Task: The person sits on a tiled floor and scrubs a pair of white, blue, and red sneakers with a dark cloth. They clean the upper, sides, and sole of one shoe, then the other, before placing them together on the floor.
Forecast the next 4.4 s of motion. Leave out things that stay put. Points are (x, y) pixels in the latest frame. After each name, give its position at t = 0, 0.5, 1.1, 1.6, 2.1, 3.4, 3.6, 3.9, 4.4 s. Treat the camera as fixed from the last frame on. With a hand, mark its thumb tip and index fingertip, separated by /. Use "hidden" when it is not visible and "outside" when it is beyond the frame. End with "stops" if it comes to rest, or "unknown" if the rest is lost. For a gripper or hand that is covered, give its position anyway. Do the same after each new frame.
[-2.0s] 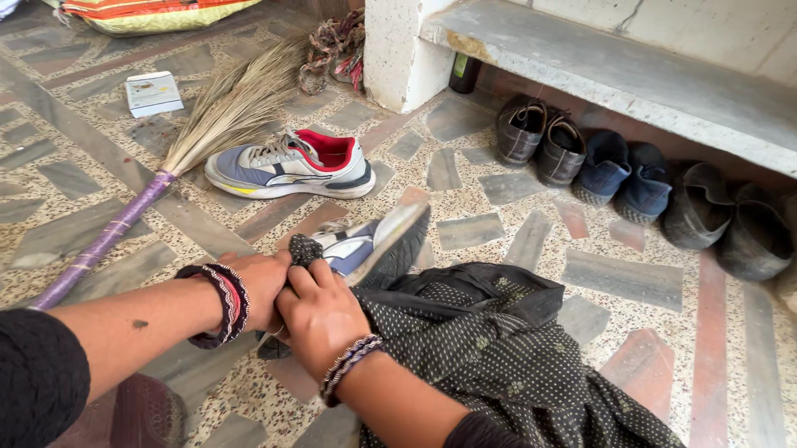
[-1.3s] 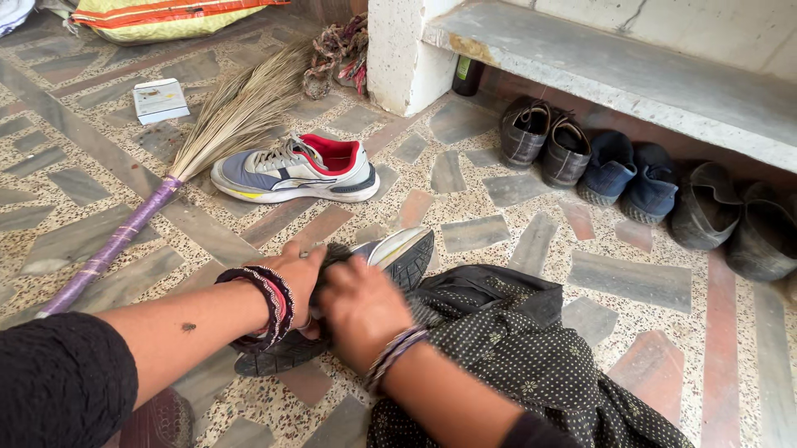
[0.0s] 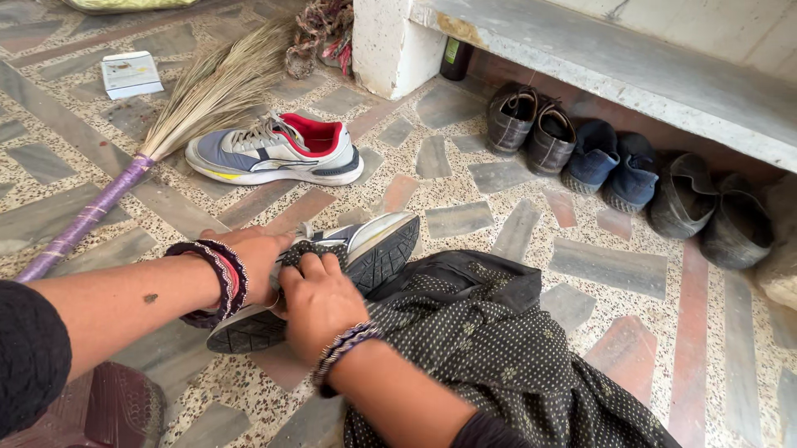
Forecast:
white, blue and red sneaker: (326, 276) (305, 279) (304, 274) (301, 258) (238, 312) (298, 243) (282, 219) (249, 235) (246, 243)
dark dotted cloth: (479, 348) (481, 346) (476, 344) (459, 341) (479, 343) (483, 352) (486, 347) (480, 340) (478, 343)
left hand: (280, 319)/(289, 233) (287, 319)/(278, 253) (283, 312)/(278, 237) (280, 311)/(276, 235) (277, 315)/(277, 262) (305, 264)/(310, 230) (299, 268)/(306, 219) (303, 287)/(316, 241) (304, 312)/(309, 267)
right hand: (295, 303)/(291, 289) (324, 272)/(324, 249) (307, 264)/(305, 240) (386, 214)/(382, 212) (347, 264)/(323, 234) (403, 251)/(388, 216) (394, 248)/(379, 198) (365, 280)/(350, 241) (354, 308)/(335, 271)

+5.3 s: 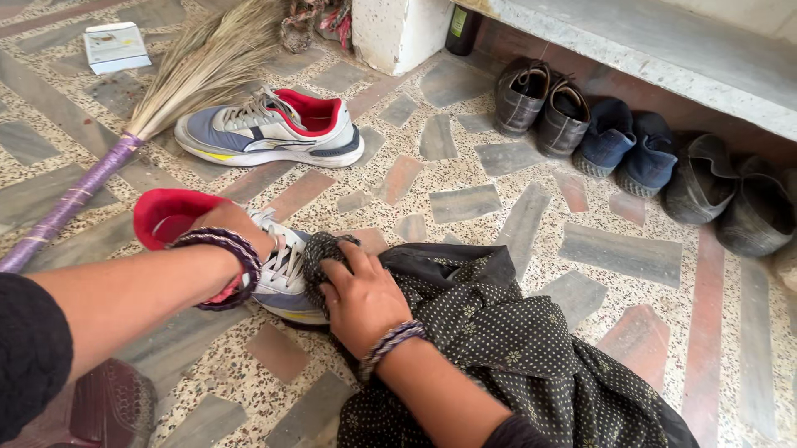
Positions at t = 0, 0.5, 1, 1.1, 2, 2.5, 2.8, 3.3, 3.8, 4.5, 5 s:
white, blue and red sneaker: (255, 259) (264, 263) (265, 263) (263, 262) (261, 265) (265, 287) (280, 299) (285, 294) (287, 294) (276, 293) (272, 293)
left hand: (284, 240)/(240, 235) (284, 245)/(257, 242) (273, 246)/(248, 242) (272, 247)/(246, 243) (274, 244)/(251, 216) (251, 223)/(275, 214) (277, 243)/(300, 237) (288, 243)/(303, 233) (292, 243)/(308, 232) (280, 246)/(291, 230) (268, 244)/(276, 227)
right hand: (327, 290)/(327, 262) (340, 306)/(329, 292) (366, 281)/(350, 264) (358, 294)/(345, 277) (374, 259)/(374, 242) (342, 236)/(335, 211) (340, 259)/(329, 232) (297, 322)/(269, 298) (312, 311)/(282, 280) (342, 280)/(313, 262) (336, 299)/(305, 282)

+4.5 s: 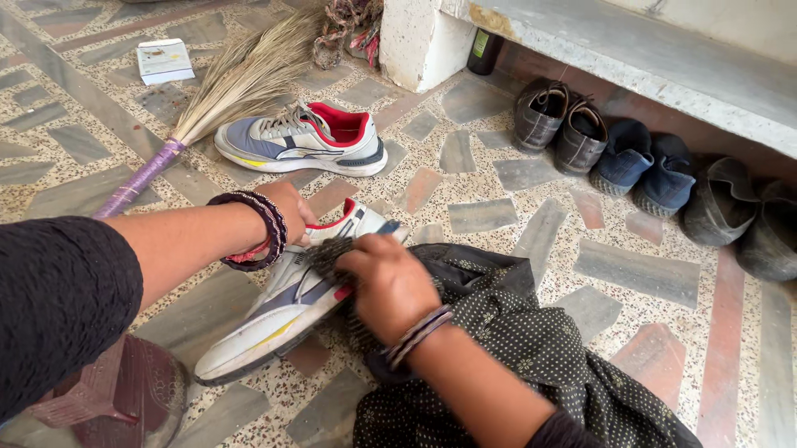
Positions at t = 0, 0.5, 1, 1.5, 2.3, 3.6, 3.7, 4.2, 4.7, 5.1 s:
white, blue and red sneaker: (299, 289) (294, 289) (300, 281) (305, 268) (300, 285) (308, 286) (302, 289) (286, 297) (290, 309) (298, 303)
dark dotted cloth: (492, 348) (503, 349) (491, 349) (457, 351) (476, 345) (496, 333) (497, 335) (482, 334) (486, 330) (488, 328)
left hand: (304, 244)/(315, 229) (293, 242)/(301, 226) (295, 243)/(305, 231) (292, 239)/(304, 230) (299, 240)/(308, 229) (313, 236)/(324, 224) (304, 237)/(320, 229) (329, 224)/(318, 222) (341, 235)/(336, 230) (347, 236)/(342, 232)
right hand: (364, 277)/(338, 259) (358, 295)/(329, 277) (295, 351)/(272, 321) (214, 397)/(211, 388) (380, 261)/(356, 248) (358, 255)/(344, 243) (328, 292)/(314, 282) (347, 254)/(347, 235) (395, 234)/(400, 187) (380, 244)/(373, 225)

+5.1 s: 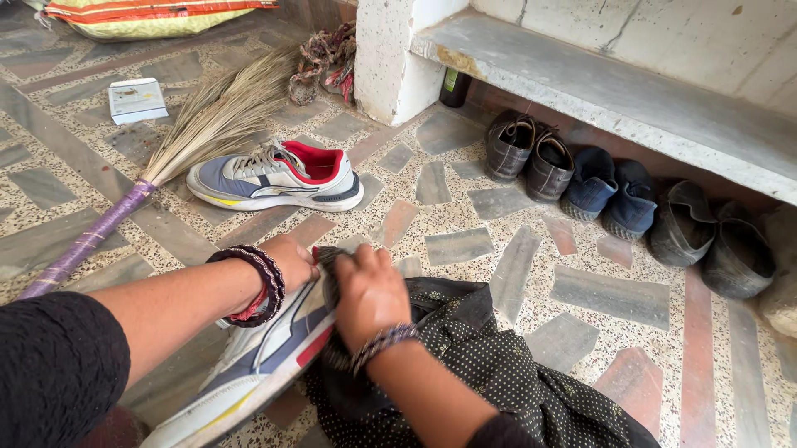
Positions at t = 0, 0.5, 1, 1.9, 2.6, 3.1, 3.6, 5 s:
white, blue and red sneaker: (268, 348) (264, 357) (255, 369) (310, 252) (322, 260) (300, 247) (305, 239) (335, 282)
dark dotted cloth: (461, 367) (471, 373) (465, 374) (442, 359) (426, 347) (429, 355) (440, 355) (457, 374)
left hand: (319, 276)/(313, 271) (310, 277)/(317, 271) (306, 281)/(312, 278) (351, 164)/(346, 194) (356, 192)/(365, 206) (315, 203)/(317, 212) (316, 201)/(321, 215) (277, 283)/(285, 277)
right hand: (351, 286)/(343, 267) (344, 304)/(333, 284) (338, 313)/(327, 291) (359, 225)/(370, 197) (389, 197)/(386, 188) (352, 240)/(348, 220) (338, 237)/(337, 221) (309, 308)/(307, 295)

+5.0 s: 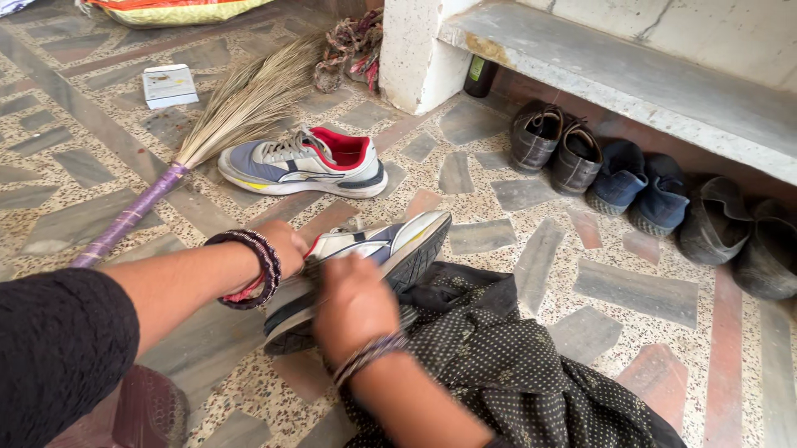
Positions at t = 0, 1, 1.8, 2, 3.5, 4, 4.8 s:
left hand: (303, 266)/(311, 261) (318, 279)/(303, 264) (300, 273)/(299, 264) (286, 270)/(295, 263) (352, 247)/(344, 242) (353, 267)/(329, 263) (339, 256)/(335, 258)
right hand: (336, 290)/(334, 277) (396, 270)/(391, 259) (335, 278)/(333, 264) (313, 298)/(309, 283) (421, 254)/(414, 228) (381, 292)/(374, 261) (380, 275)/(363, 239)

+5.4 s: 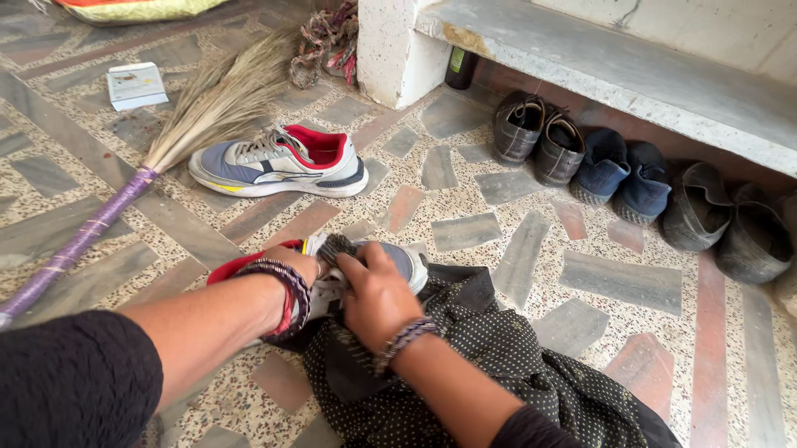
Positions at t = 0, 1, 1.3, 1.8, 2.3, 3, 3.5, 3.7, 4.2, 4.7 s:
white, blue and red sneaker: (326, 276) (307, 306) (308, 309) (309, 275) (331, 266) (331, 290) (304, 303) (293, 302) (315, 302) (313, 306)
dark dotted cloth: (467, 361) (462, 370) (471, 368) (474, 368) (477, 373) (488, 366) (475, 376) (469, 369) (473, 367) (467, 372)
left hand: (327, 262)/(324, 273) (293, 262)/(289, 272) (291, 257)/(287, 269) (292, 240)/(289, 256) (324, 228)/(316, 241) (325, 230)/(316, 252) (314, 243)/(305, 254) (301, 256)/(286, 268) (327, 269)/(306, 268) (324, 267)/(305, 271)
right hand: (356, 292)/(342, 259) (418, 277)/(426, 256) (392, 274)/(399, 252) (385, 291)/(390, 273) (390, 268)/(394, 234) (389, 261)/(405, 245) (349, 257)/(351, 243) (332, 304)/(322, 281) (367, 291)/(370, 268) (388, 260)/(391, 236)

